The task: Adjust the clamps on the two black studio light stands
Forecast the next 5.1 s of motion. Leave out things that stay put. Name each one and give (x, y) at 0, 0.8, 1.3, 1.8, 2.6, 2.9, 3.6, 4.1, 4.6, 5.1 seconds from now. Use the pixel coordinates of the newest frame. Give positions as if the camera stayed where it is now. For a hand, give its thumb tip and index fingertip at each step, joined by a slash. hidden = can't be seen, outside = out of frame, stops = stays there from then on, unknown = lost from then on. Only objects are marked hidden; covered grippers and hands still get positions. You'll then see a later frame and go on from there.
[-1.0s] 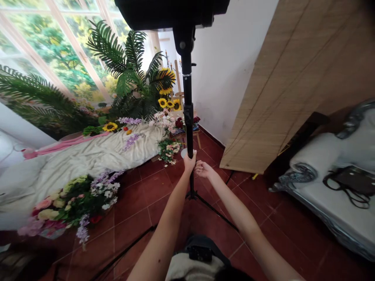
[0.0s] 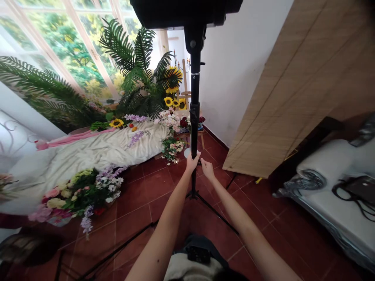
black light stand with ZHEYU studio light: (195, 112) (201, 116) (201, 116) hidden hidden hidden hidden hidden hidden hidden
black light stand with dome reflector lamp: (100, 265) (100, 265) (100, 265) (100, 265) outside outside outside outside outside outside

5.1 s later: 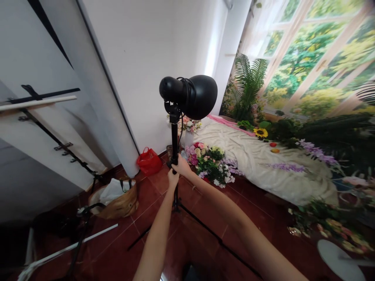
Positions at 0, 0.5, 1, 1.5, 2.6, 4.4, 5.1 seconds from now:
black light stand with dome reflector lamp: (175, 155) (174, 132) stops
right hand: (173, 165)/(175, 157) (169, 137)/(173, 129) (174, 143)/(177, 133) (182, 173)/(180, 166) (179, 163)/(180, 162) (179, 161)/(180, 161) (182, 166)/(181, 168)

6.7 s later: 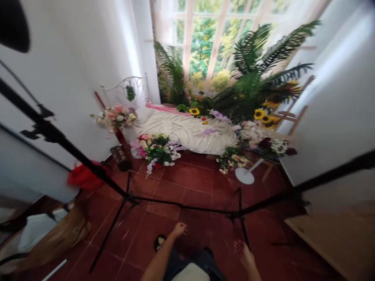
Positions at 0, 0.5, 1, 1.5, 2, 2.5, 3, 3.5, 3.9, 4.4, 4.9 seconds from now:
black light stand with ZHEYU studio light: (319, 180) (319, 180) (319, 180) (357, 145) (350, 147) (354, 145) (357, 146) (371, 147) (366, 154) (349, 164) (329, 177)
left hand: (190, 225)/(188, 228) (251, 243)/(246, 244) (330, 196)/(318, 183) (336, 186)/(324, 189) (327, 183)/(321, 187) (326, 184)/(320, 187) (326, 184)/(320, 187) (325, 183)/(319, 187) (332, 194)/(321, 189) (326, 194)/(315, 186) unknown
right hand: (244, 240)/(242, 239) (323, 209)/(317, 204) (330, 203)/(336, 206) (331, 199)/(334, 205) unknown

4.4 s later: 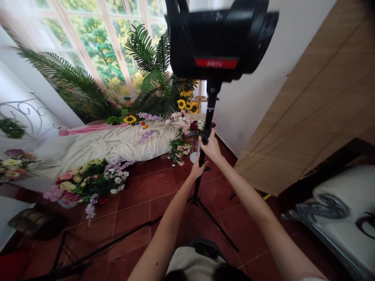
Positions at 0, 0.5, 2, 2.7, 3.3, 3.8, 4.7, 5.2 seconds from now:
black light stand with ZHEYU studio light: (206, 134) (202, 149) (204, 149) (204, 149) (203, 149) (204, 148) (204, 152) (207, 147)
right hand: (200, 138)/(206, 131) (198, 154)/(203, 148) (208, 170)/(207, 173) (209, 166)/(208, 172) (208, 169)/(214, 172) (211, 167)/(208, 173) (208, 166)/(208, 174) (206, 169)/(206, 171)

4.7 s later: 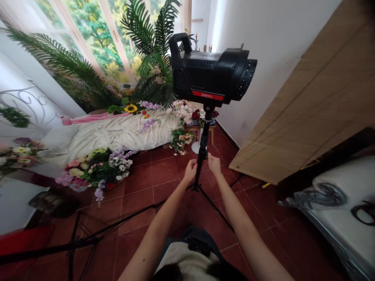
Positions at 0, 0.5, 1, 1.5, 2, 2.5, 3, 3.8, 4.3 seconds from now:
black light stand with dome reflector lamp: (41, 251) (41, 251) (41, 251) hidden hidden outside outside outside outside
right hand: (208, 155)/(207, 162) (205, 157)/(206, 159) (158, 189)/(160, 192) (33, 273)/(44, 269) outside outside outside outside outside

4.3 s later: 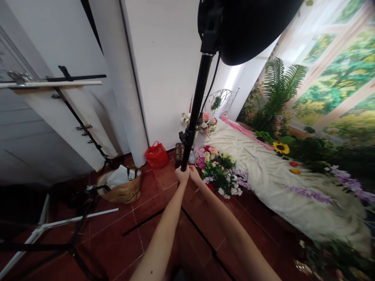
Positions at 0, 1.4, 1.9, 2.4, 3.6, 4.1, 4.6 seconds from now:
black light stand with dome reflector lamp: (189, 137) (192, 123) (184, 162) stops
left hand: (187, 165)/(187, 168) (188, 176)/(184, 173) unknown
right hand: (187, 167)/(187, 169) (183, 135)/(193, 118) (180, 170)/(186, 158) (180, 171)/(185, 158) (188, 167)/(188, 172) (191, 170)/(187, 169) (189, 166)/(190, 168)

